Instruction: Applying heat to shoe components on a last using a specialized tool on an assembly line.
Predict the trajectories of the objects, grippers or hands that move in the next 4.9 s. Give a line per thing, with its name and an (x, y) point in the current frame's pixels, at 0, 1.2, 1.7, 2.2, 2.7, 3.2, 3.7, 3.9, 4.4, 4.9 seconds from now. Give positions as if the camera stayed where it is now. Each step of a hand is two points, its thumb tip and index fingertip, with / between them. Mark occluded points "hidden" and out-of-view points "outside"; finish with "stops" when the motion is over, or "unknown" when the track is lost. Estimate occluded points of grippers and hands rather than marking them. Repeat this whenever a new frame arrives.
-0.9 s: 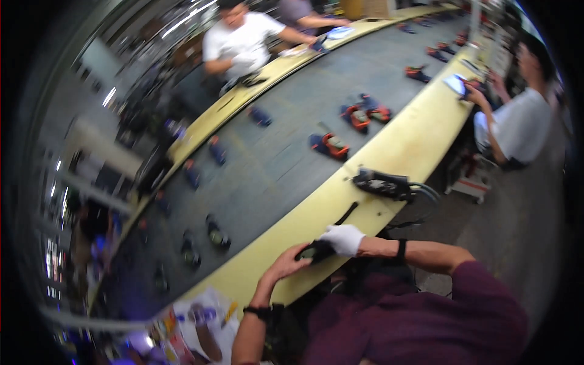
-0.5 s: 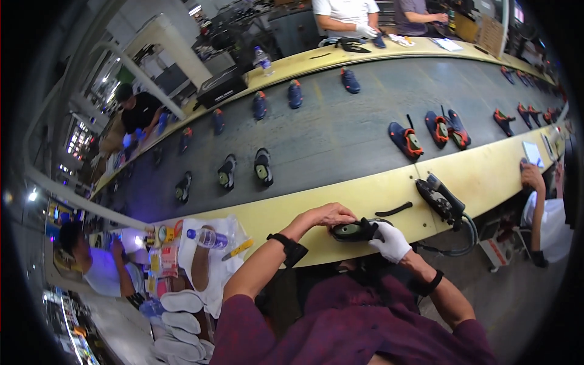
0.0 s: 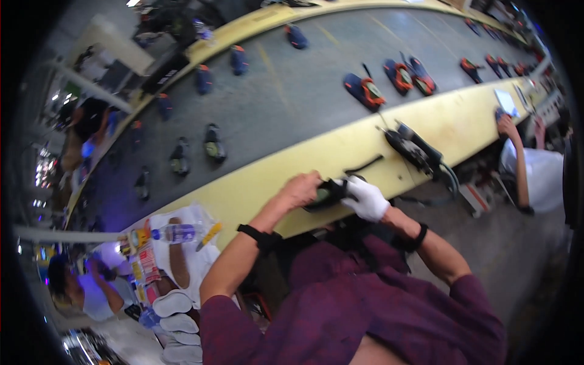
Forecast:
black shoe on a green last: (327, 193) (329, 202) (332, 198) (338, 201) (330, 192) (327, 200) (328, 201) (330, 199) (323, 198) (334, 183)
left hand: (318, 183)/(318, 180) (327, 231)/(336, 221) (331, 206)/(325, 186) (335, 204)/(332, 188) (322, 201)/(319, 189) (327, 207)/(321, 194) (329, 208)/(323, 197) (330, 207)/(325, 196) (327, 205)/(315, 190) (343, 193)/(318, 183)
right hand: (345, 202)/(339, 186) (346, 201)/(334, 188) (344, 202)/(343, 189) (342, 202)/(339, 192) (344, 193)/(332, 187) (328, 188)/(330, 184) (315, 186)/(317, 184) (315, 186)/(316, 185) (311, 178)/(310, 170) (400, 137)/(406, 125)

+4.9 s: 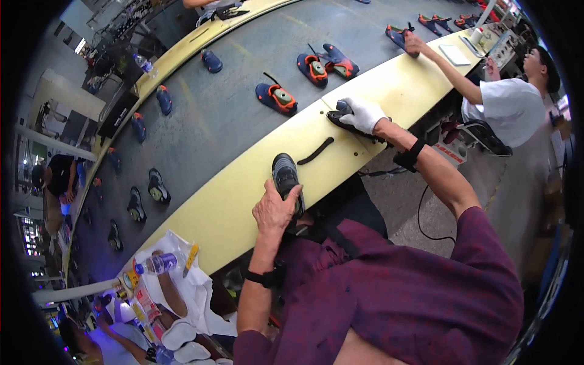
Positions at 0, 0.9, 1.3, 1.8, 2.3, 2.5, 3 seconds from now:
black shoe on a green last: (287, 181) (296, 201) (302, 187) (300, 178) (289, 180) (276, 172) (288, 169)
black handheld heating iron with hose: (354, 122) (354, 163) (354, 163) (355, 144) (331, 149) (354, 119) (368, 111)
left hand: (297, 188)/(272, 185) (294, 216)/(286, 182) (302, 204)/(289, 177) (305, 196)/(287, 168) (288, 197)/(290, 164) (281, 191)/(261, 170) (286, 189)/(273, 173)
right hand: (340, 117)/(344, 104) (350, 176)/(359, 171) (355, 179)/(361, 171) (352, 162)/(360, 156) (330, 168)/(336, 156) (342, 130)/(349, 123) (349, 104)/(358, 100)

